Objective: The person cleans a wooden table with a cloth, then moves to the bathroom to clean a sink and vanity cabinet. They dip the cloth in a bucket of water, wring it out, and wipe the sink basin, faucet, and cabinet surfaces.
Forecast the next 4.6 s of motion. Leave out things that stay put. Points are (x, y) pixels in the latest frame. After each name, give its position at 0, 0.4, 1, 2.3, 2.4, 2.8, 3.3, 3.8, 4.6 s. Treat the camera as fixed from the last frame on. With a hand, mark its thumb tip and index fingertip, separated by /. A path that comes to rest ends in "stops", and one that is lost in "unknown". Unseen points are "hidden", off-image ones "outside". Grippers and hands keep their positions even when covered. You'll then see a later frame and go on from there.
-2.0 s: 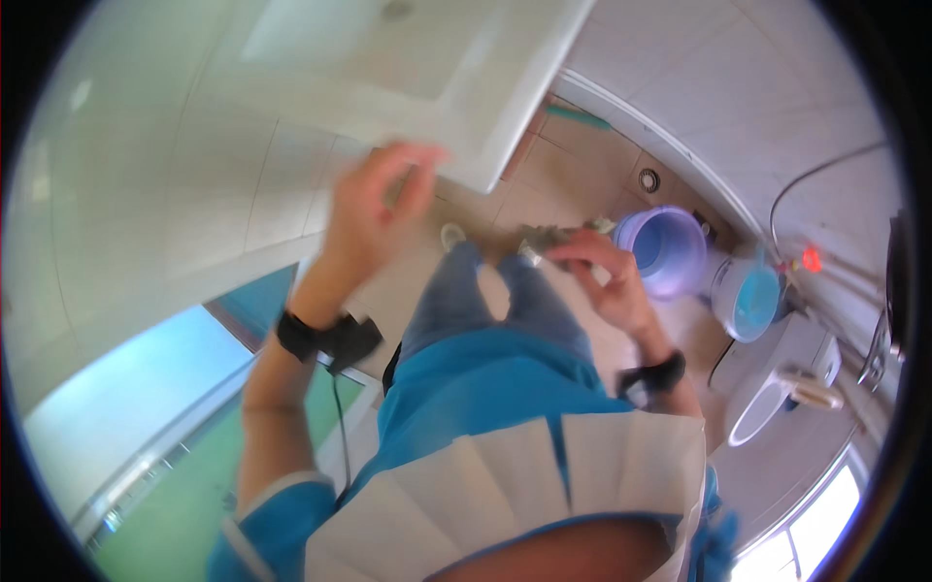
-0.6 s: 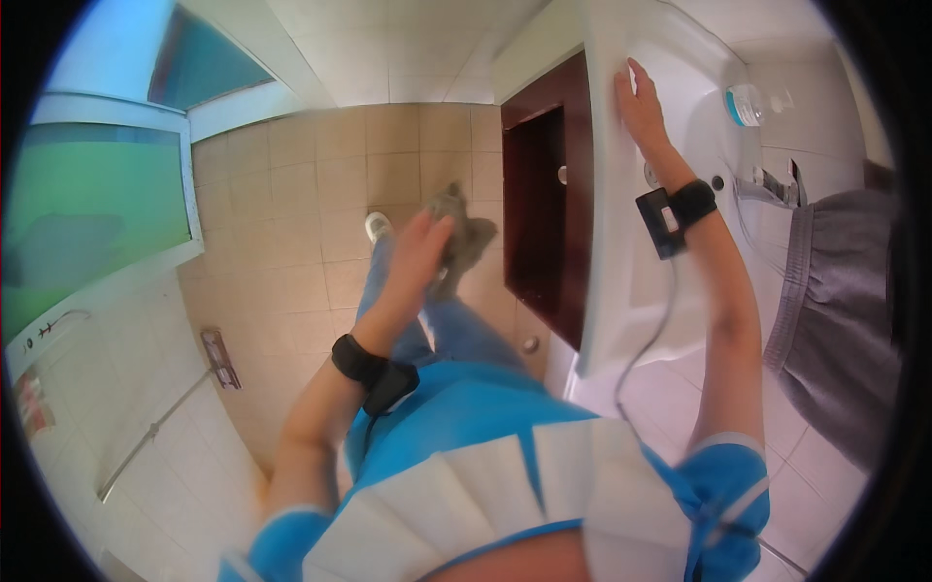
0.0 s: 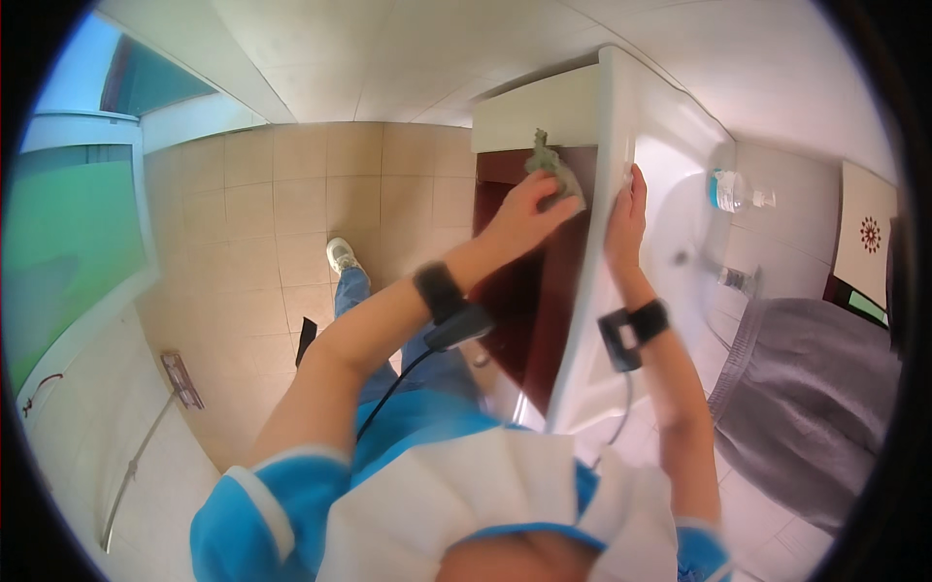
grey-green cleaning cloth: (555, 175) (569, 112) (476, 134) (534, 178) (513, 172) (471, 181) (549, 202) (528, 216) (488, 239)
left hand: (572, 203)/(572, 197) (605, 153)/(606, 131) (514, 136)/(510, 127) (552, 201)/(548, 193) (539, 190)/(536, 187) (485, 181)/(484, 179) (556, 263)/(570, 241) (541, 253)/(540, 249) (484, 258)/(494, 250)
right hand: (625, 189)/(634, 166) (625, 197)/(633, 173) (630, 202)/(633, 178) (633, 208)/(639, 180) (634, 208)/(640, 181) (633, 203)/(637, 174) (635, 207)/(638, 181) (635, 204)/(638, 179) (624, 208)/(631, 180)

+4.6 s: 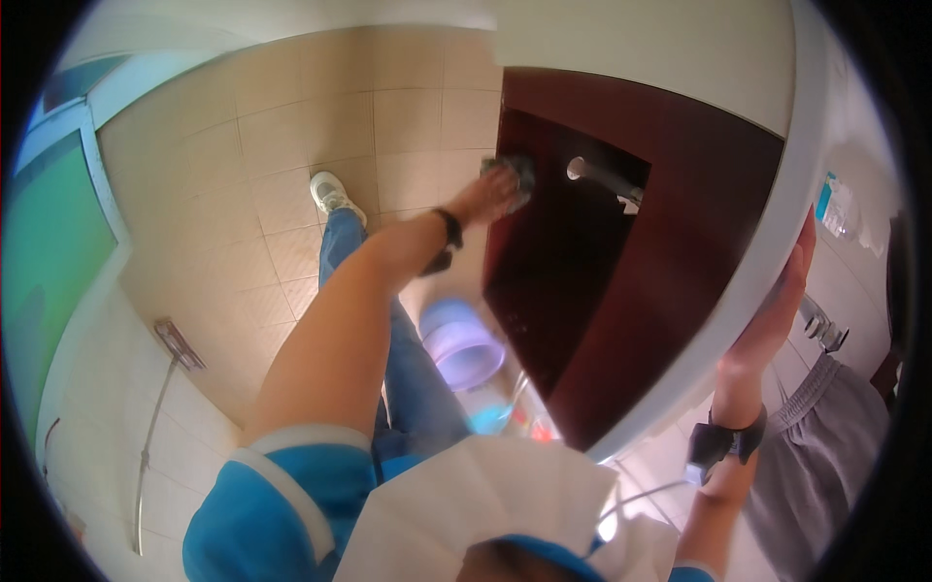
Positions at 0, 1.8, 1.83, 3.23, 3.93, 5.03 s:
grey-green cleaning cloth: (513, 178) (530, 124) (536, 125) (547, 126) hidden (331, 191)
left hand: (505, 203)/(520, 193) (533, 183)/(542, 166) (540, 176)/(548, 159) (559, 161)/(572, 143) (575, 115)/(583, 100) (345, 252)/(364, 234)
right hand: (773, 251)/(790, 200) (745, 280)/(788, 221) (744, 284)/(787, 226) (749, 326)/(795, 272) (753, 343)/(806, 294) (740, 167)/(764, 136)

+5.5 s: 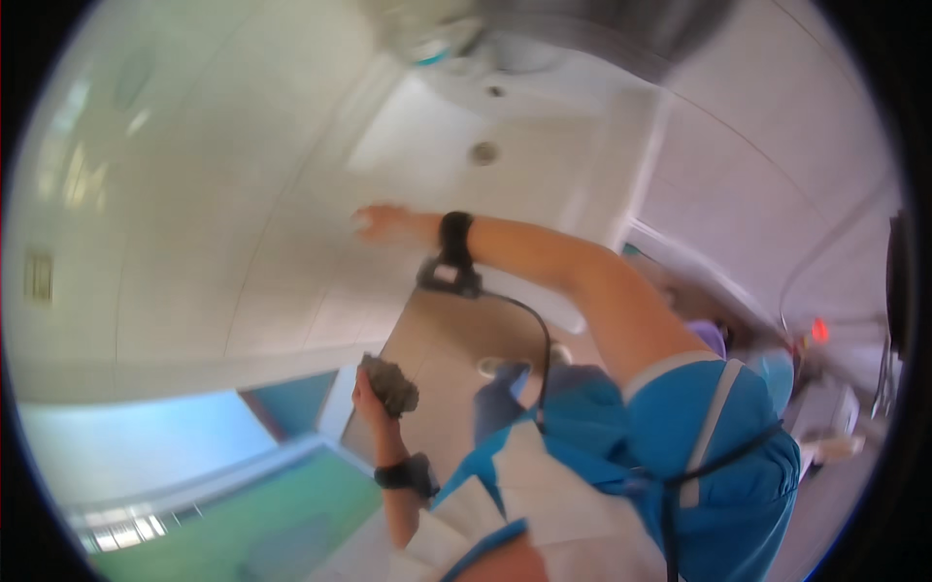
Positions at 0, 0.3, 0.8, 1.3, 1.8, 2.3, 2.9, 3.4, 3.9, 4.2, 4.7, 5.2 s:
grey-green cleaning cloth: (390, 386) (401, 369) (517, 379) (615, 393) (687, 375) (687, 375) (684, 367) (665, 377) (667, 370) (672, 363) (664, 373) (685, 375)
left hand: (364, 364)/(381, 360) (415, 355)/(429, 361) (579, 397)/(568, 411) (678, 431)/(670, 430) (681, 409)/(676, 406) (666, 397)/(665, 398) (676, 383)/(676, 381) (663, 382)/(660, 379) (660, 378)/(665, 367) (666, 369)/(668, 358) (662, 384)/(657, 380) (682, 366)/(684, 374)
right hand: (373, 231)/(370, 218) (492, 325)/(471, 320) (686, 499)/(684, 485) (673, 535)/(671, 526) (705, 508)/(701, 500) (724, 443)/(717, 439) (716, 465)/(712, 463) (717, 467)/(712, 464) (719, 463)/(714, 461) (719, 465)/(714, 463) (719, 458)/(715, 458) (714, 452)/(710, 452)

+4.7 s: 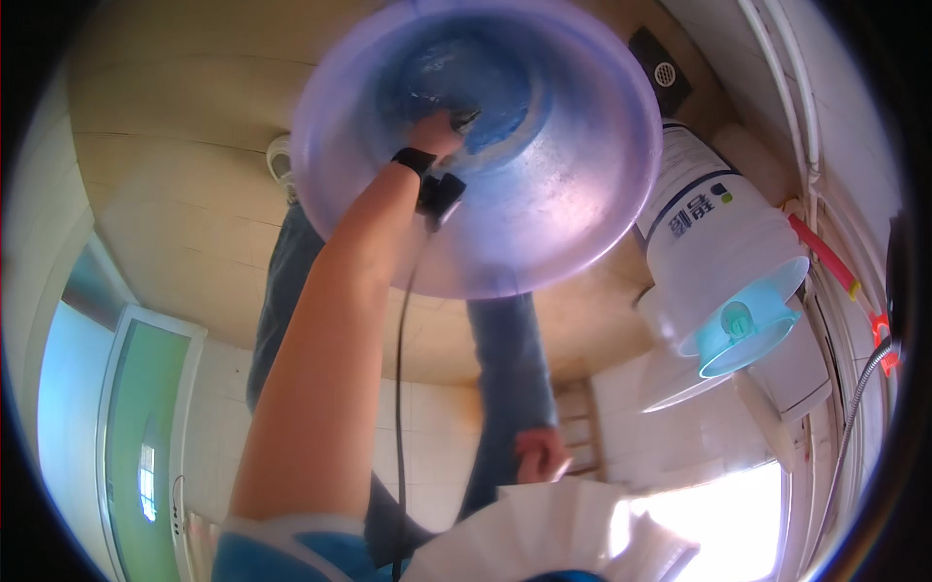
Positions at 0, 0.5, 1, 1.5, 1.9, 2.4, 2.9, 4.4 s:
grey-green cleaning cloth: (454, 121) (464, 180) (467, 252) (487, 504) outside hidden hidden hidden
left hand: (465, 141)/(458, 127) (484, 128)/(495, 148) (509, 174)/(507, 193) (493, 347)/(515, 360) outside unknown
right hand: (537, 439)/(523, 439) (529, 417)/(517, 417) (522, 396)/(508, 393) (572, 493)/(553, 486) unknown

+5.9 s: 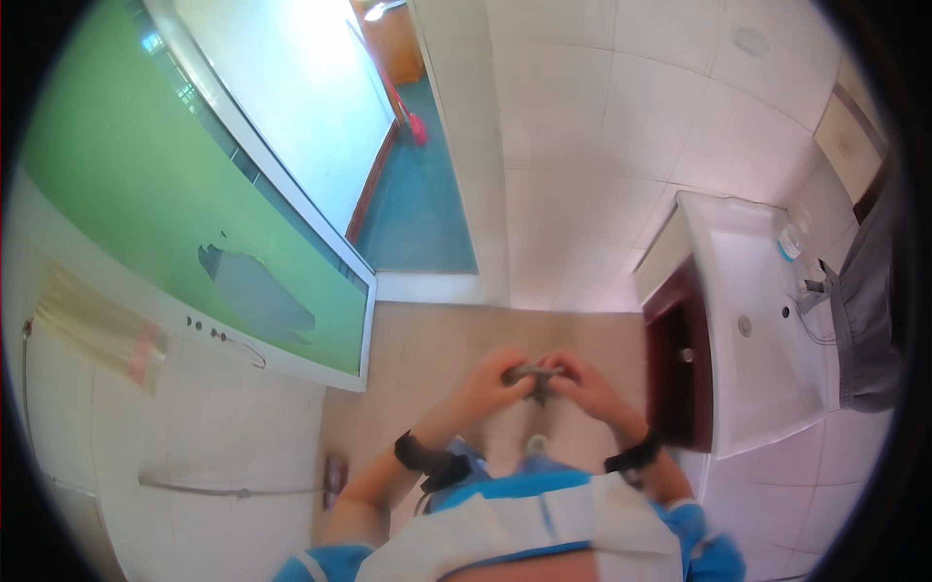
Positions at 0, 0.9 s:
grey-green cleaning cloth: (534, 378) (472, 263)
left hand: (526, 378)/(528, 364) (435, 155)/(439, 154)
right hand: (549, 385)/(544, 368) (495, 235)/(477, 240)

